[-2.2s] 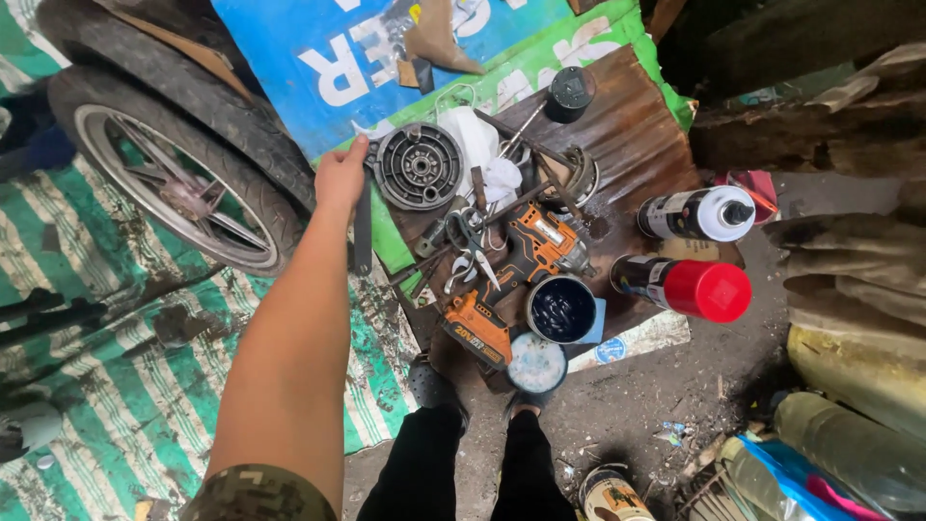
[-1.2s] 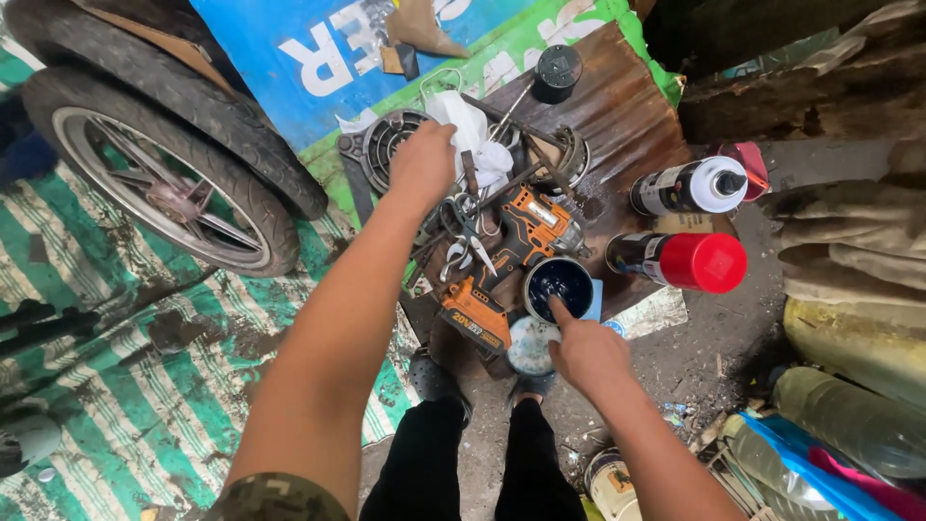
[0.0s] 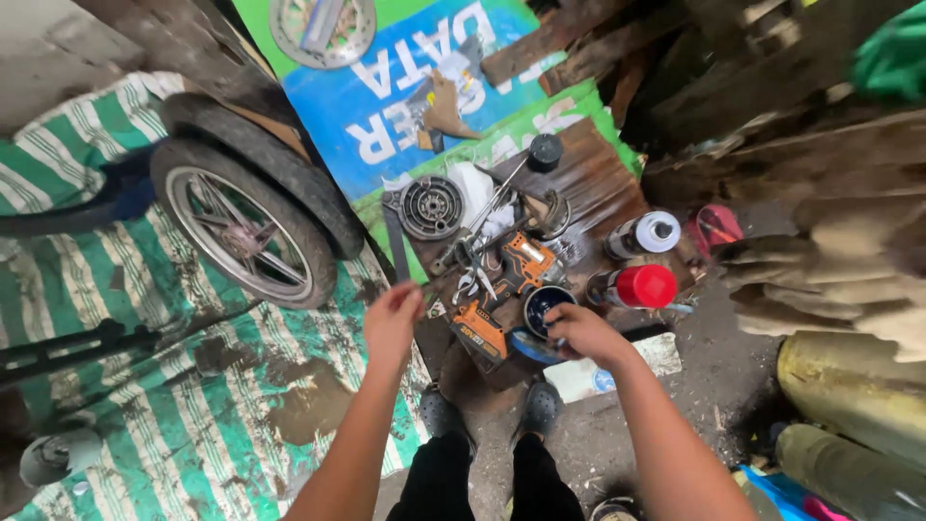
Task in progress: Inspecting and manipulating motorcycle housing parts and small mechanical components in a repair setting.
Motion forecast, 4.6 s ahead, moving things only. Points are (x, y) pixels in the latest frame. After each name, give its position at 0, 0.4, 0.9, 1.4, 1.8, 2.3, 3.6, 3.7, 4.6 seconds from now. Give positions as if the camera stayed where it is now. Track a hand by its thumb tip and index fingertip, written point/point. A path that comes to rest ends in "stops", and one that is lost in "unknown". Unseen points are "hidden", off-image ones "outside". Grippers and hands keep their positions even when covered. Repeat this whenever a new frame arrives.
short metal shaft: hidden (486, 424) outside outside outside outside outside outside outside
left hand: (416, 296)/(412, 287) (469, 435)/(466, 413) outside outside outside outside outside outside outside
right hand: (553, 332)/(547, 323) (708, 508)/(662, 416) outside outside outside outside outside outside outside

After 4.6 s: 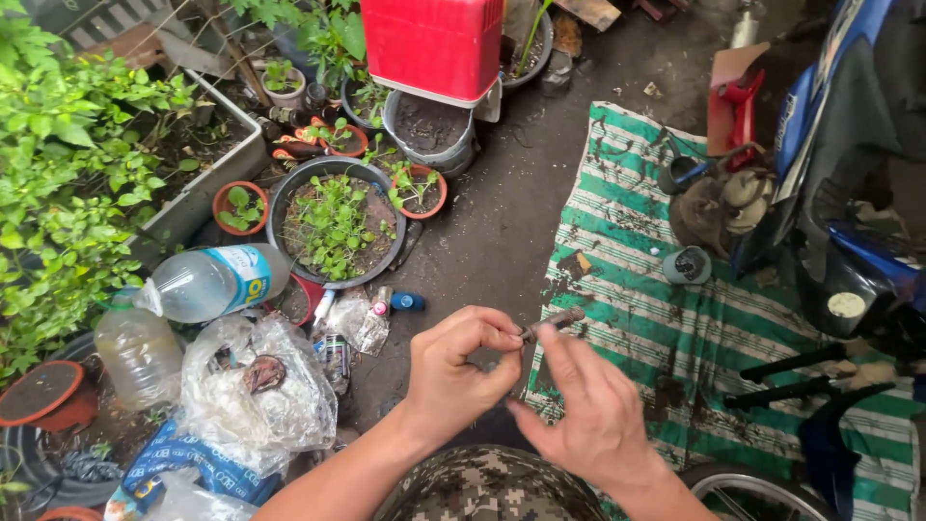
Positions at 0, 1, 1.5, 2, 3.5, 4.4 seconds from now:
short metal shaft: (553, 323) (541, 359) (543, 359) (538, 352) (525, 336) (524, 328)
left hand: (513, 345)/(511, 350) (503, 408)/(510, 398) (514, 374)/(504, 382) (505, 370)/(489, 367) (498, 361)/(488, 360) (498, 348)/(493, 350)
right hand: (509, 396)/(546, 326) (512, 426)/(540, 363) (519, 422)/(558, 350) (522, 413)/(561, 355) (513, 383)/(549, 323) (515, 387)/(510, 344)

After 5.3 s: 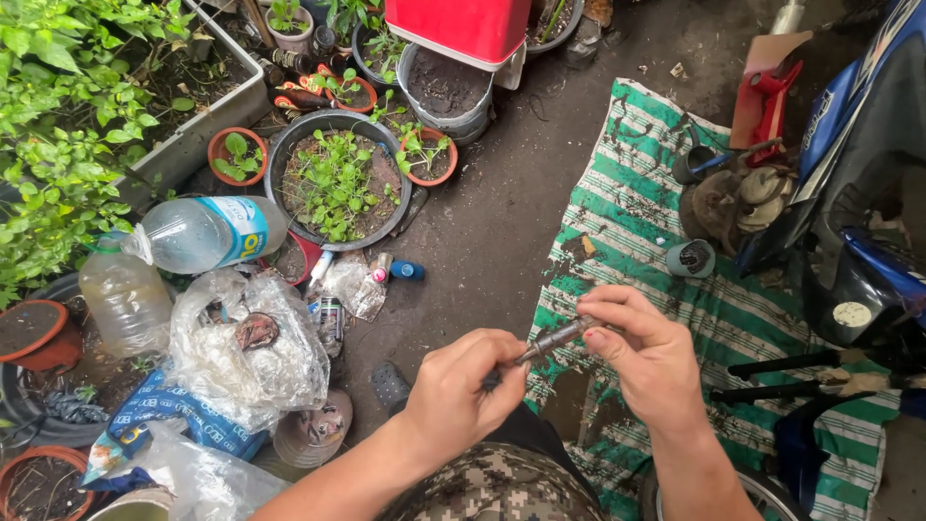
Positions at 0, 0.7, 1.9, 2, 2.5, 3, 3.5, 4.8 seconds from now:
short metal shaft: (557, 339) (551, 325) (632, 444) (642, 484) outside outside outside outside
left hand: (523, 365)/(517, 357) (518, 347)/(509, 347) (603, 432)/(590, 448) (613, 466)/(602, 479) outside outside outside outside
right hand: (588, 337)/(580, 312) (544, 377)/(544, 342) (577, 477)/(650, 452) (580, 511)/(649, 493) outside outside outside outside

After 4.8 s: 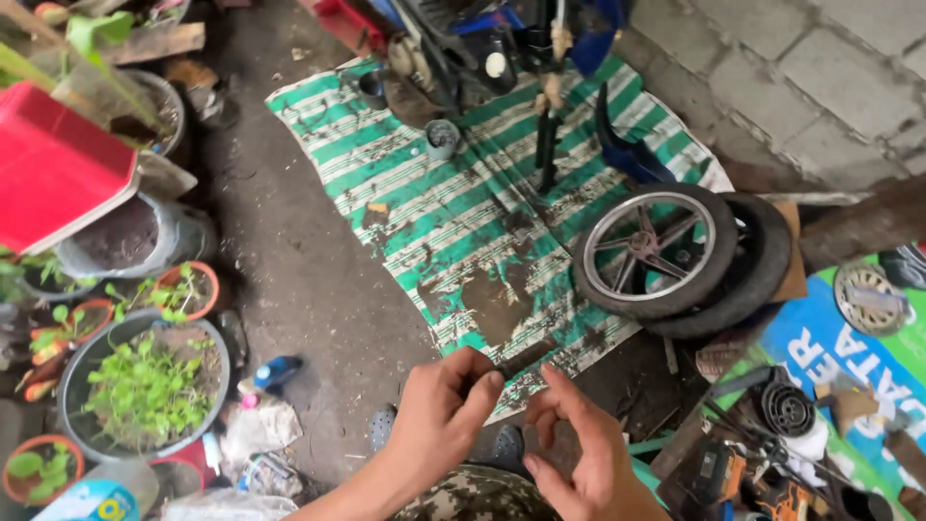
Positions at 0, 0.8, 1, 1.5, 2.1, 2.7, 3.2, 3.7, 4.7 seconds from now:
short metal shaft: (524, 359) (509, 386) (507, 387) (510, 385) (481, 367) (443, 353) (456, 358) (464, 355) (469, 367)
left hand: (497, 372)/(487, 396) (481, 408)/(468, 415) (483, 411)/(474, 410) (479, 408)/(476, 402) (441, 400)/(451, 380) (406, 371)/(413, 392) (422, 359)/(422, 391) (432, 365)/(428, 396) (451, 392)/(442, 414)
right hand: (530, 450)/(544, 362) (484, 458)/(511, 385) (498, 437)/(529, 370) (500, 434)/(543, 367) (461, 433)/(475, 355) (437, 417)/(433, 369) (445, 417)/(450, 355) (445, 432)/(452, 365) (476, 415)/(496, 348)

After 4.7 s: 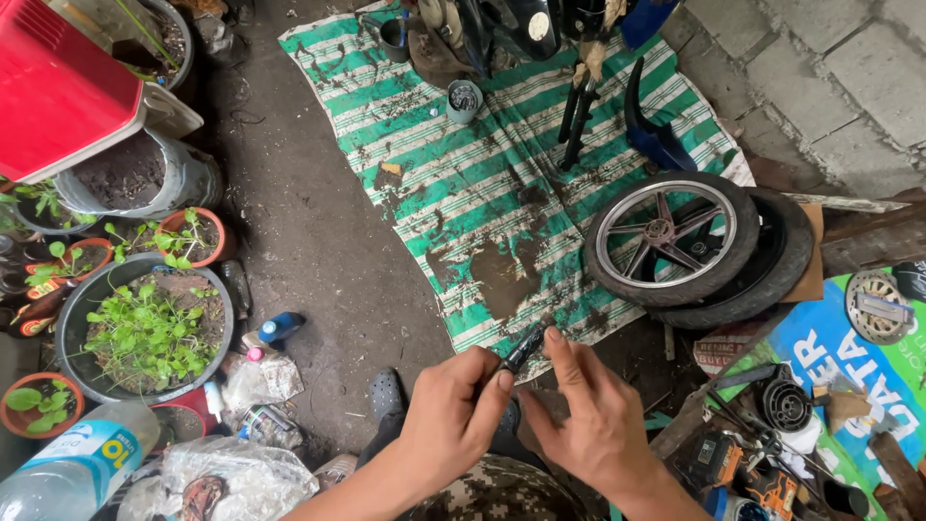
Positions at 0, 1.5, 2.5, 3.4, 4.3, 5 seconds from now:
short metal shaft: (524, 349) (536, 385) (546, 392) (560, 408) (566, 415) (549, 392)
left hand: (506, 374)/(492, 394) (496, 383)/(477, 406) (508, 391)/(498, 379) (515, 392)/(498, 414) (516, 407)/(512, 408) (513, 392)/(502, 412)
right hand: (522, 396)/(558, 333) (559, 400)/(559, 371) (563, 411)/(561, 372) (585, 426)/(591, 392) (589, 437)/(602, 405) (571, 407)/(574, 378)

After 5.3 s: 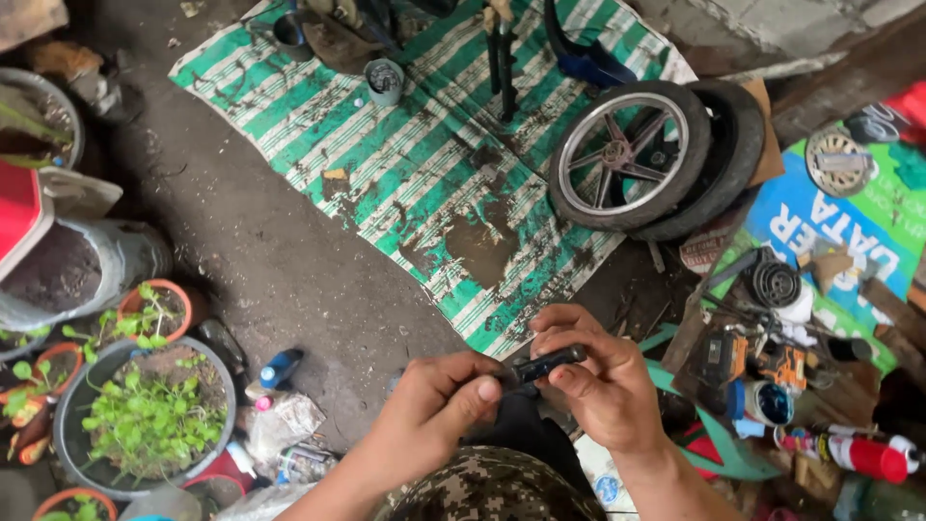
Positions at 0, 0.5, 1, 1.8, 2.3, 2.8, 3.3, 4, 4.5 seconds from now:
short metal shaft: (543, 365) (597, 397) (748, 468) (739, 495) (741, 442) (739, 381) (690, 349) (636, 327) (616, 315)
left hand: (495, 378)/(506, 399) (562, 404)/(562, 410) (731, 466)/(721, 484) (790, 376)/(772, 366) (765, 395)/(746, 397) (749, 375)/(734, 380) (684, 344)/(679, 355) (629, 324)/(626, 334) (609, 313)/(606, 323)
right hand: (556, 370)/(543, 353) (592, 405)/(588, 392) (765, 475)/(747, 456) (734, 494)/(725, 498) (739, 442)/(735, 446) (723, 386)/(716, 382) (742, 432)/(732, 420) (774, 335)/(776, 321) (756, 309)/(759, 302)

